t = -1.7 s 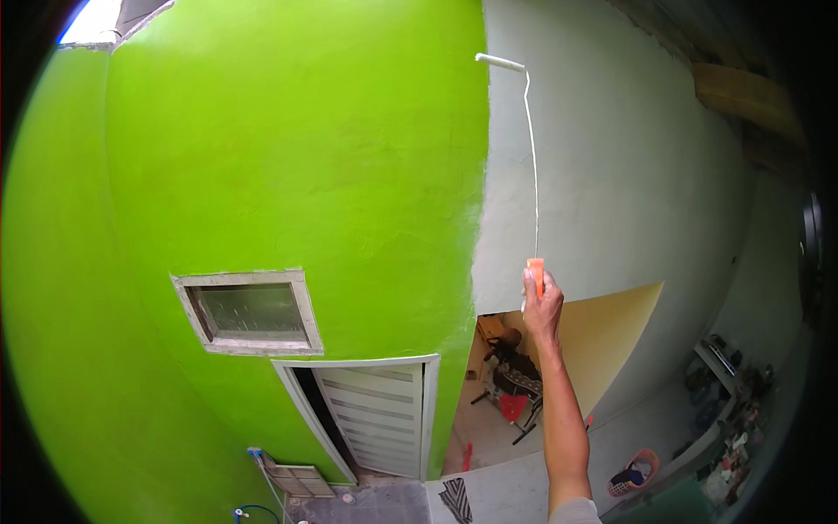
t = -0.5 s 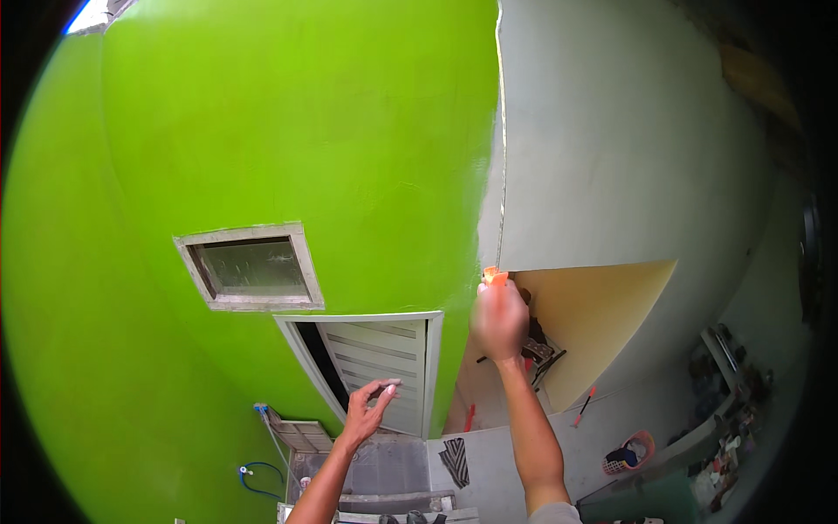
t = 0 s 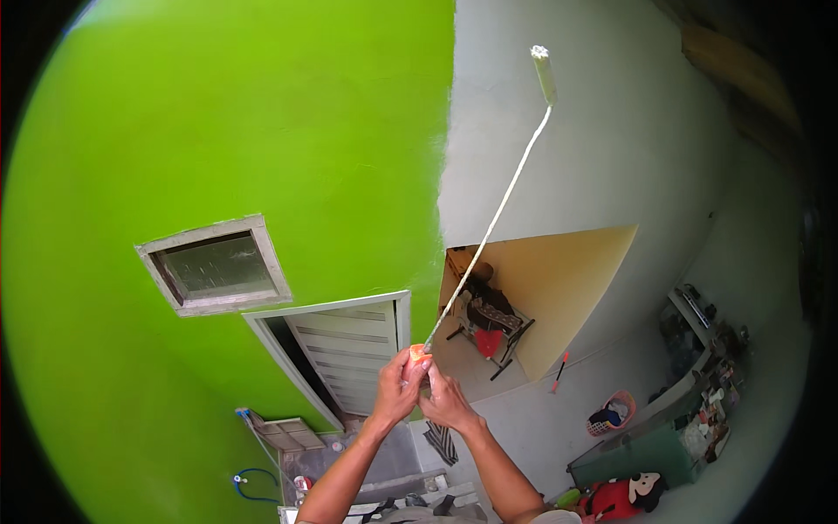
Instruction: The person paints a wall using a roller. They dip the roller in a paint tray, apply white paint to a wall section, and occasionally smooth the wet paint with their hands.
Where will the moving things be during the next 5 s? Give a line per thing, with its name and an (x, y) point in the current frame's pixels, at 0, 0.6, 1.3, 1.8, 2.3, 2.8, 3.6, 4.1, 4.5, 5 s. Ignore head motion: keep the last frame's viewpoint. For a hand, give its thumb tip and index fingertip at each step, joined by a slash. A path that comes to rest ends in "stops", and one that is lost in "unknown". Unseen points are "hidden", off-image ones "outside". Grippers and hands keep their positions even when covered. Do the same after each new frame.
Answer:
long paint roller with orange handle: (495, 220) (464, 320) (452, 134) (457, 53) (455, 39) (451, 89) (482, 130) (458, 35) (453, 35) (440, 92)
left hand: (427, 359)/(422, 349) (403, 320)/(417, 300) (341, 345)/(345, 306) (305, 491)/(293, 479) outside outside/(296, 520) (356, 410)/(348, 393) (307, 499)/(291, 487) (314, 516)/(300, 507) (312, 475)/(296, 461)
right hand: (412, 382)/(420, 359) (484, 335)/(481, 314) (451, 121)/(451, 127) (455, 31)/(457, 31) (450, 12)/(456, 13) (453, 66)/(454, 72) (475, 109)/(473, 112) (454, 8)/(456, 12) (443, 12)/(444, 14) (440, 86)/(433, 86)

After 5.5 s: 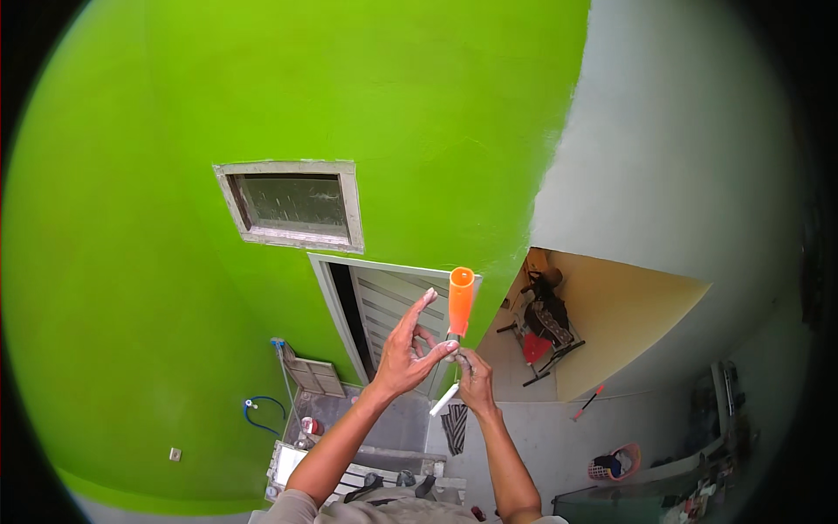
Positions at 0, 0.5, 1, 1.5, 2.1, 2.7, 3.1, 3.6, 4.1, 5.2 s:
long paint roller with orange handle: (457, 347) (440, 443) (485, 475) (490, 485) (558, 398) (642, 266) (655, 105) outside outside (624, 47)
left hand: (445, 340)/(430, 301) (453, 471)/(472, 456) (443, 505)/(478, 509) (437, 509)/(474, 500) (446, 504)/(455, 487) (490, 454)/(498, 425) (423, 458)/(423, 435) (396, 461)/(392, 447) (395, 458)/(391, 442) (408, 457)/(406, 439)
right hand: (461, 356)/(456, 349) (487, 447)/(463, 459) (488, 498)/(472, 497) (470, 502)/(464, 498) (478, 469)/(478, 458) (522, 411)/(527, 402) (612, 230)/(622, 218) (625, 51)/(628, 47) (620, 35)/(623, 34) (622, 126)/(626, 116)

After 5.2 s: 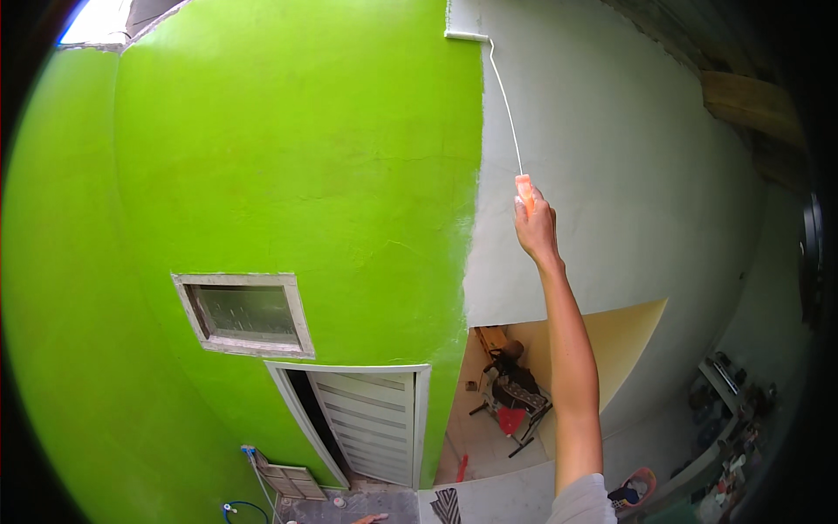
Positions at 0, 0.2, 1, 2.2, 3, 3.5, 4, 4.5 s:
long paint roller with orange handle: (511, 121) (517, 118) (507, 56) (505, 211) (503, 218) (503, 148) (499, 83) (499, 51)
left hand: outside/(381, 514) outside/(382, 515) outside/(383, 514) outside/(398, 514) outside/(404, 511) (403, 520)/(402, 505) outside/(393, 505) outside/(390, 506)
right hand: (519, 195)/(523, 183) (528, 189)/(532, 179) (517, 118)/(522, 121) (506, 297)/(517, 278) (504, 306)/(515, 286) (502, 224)/(510, 216) (498, 148)/(506, 149) (501, 112)/(508, 115)

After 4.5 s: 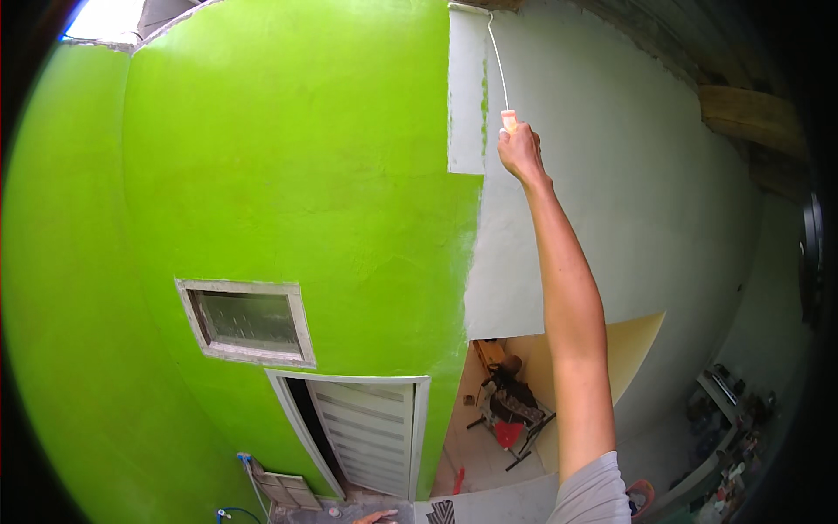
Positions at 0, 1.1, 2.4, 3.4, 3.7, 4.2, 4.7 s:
long paint roller with orange handle: (501, 72) (496, 197) (485, 268) (511, 262) (517, 230) (521, 167) (522, 108)
left hand: outside/(389, 513) outside/(397, 523) outside outside/(408, 520) outside/(409, 517) (411, 523)/(411, 509) (409, 521)/(408, 505)
right hand: (502, 131)/(508, 134) (492, 280)/(504, 262) (478, 354)/(490, 338) (507, 344)/(517, 330) (514, 309)/(523, 296) (524, 240)/(529, 234) (527, 172)/(531, 172)

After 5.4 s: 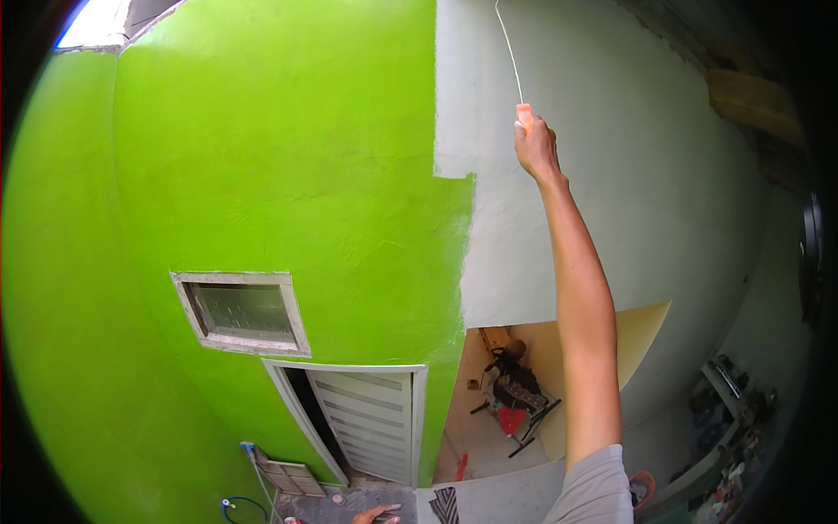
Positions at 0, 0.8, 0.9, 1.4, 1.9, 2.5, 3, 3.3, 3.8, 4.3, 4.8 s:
long paint roller with orange handle: (513, 62) (519, 171) (520, 186) (512, 246) (516, 281) (527, 211) (537, 128) (532, 83) (524, 56) (522, 137) (503, 222)
left hand: outside/(394, 508) outside/(404, 515) outside/(406, 515) outside/(407, 518) outside/(408, 519) outside/(412, 514) outside/(412, 509) (410, 523)/(408, 507) (407, 523)/(405, 508) outside/(416, 515) outside/(421, 521)
right hand: (517, 121)/(526, 121) (521, 253)/(528, 244) (523, 267)/(531, 256) (510, 333)/(522, 316) (510, 365)/(519, 352) (529, 295)/(537, 284) (545, 199)/(550, 197) (539, 146)/(547, 149) (528, 112)/(535, 118) (520, 210)/(529, 210) (492, 306)/(504, 294)

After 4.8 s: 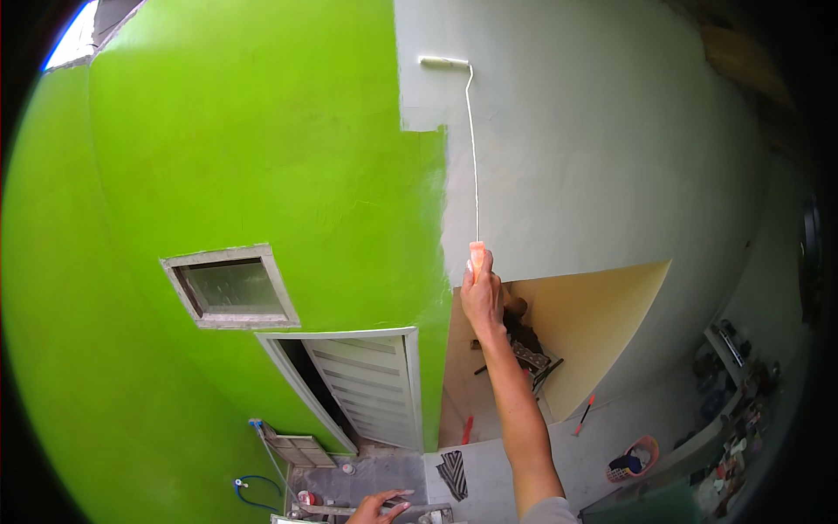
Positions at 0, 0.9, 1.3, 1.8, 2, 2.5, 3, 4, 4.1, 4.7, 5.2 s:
long paint roller with orange handle: (475, 173) (480, 175) (382, 337) (332, 476) (329, 495) outside outside outside outside outside outside
left hand: (407, 505)/(406, 492) (404, 507)/(404, 495) (369, 505)/(367, 494) outside outside outside outside outside stops
right hand: (469, 263)/(482, 249) (473, 279)/(487, 263) (407, 439)/(414, 426) (381, 512)/(380, 502) (375, 516)/(379, 510) outside outside outside outside outside outside

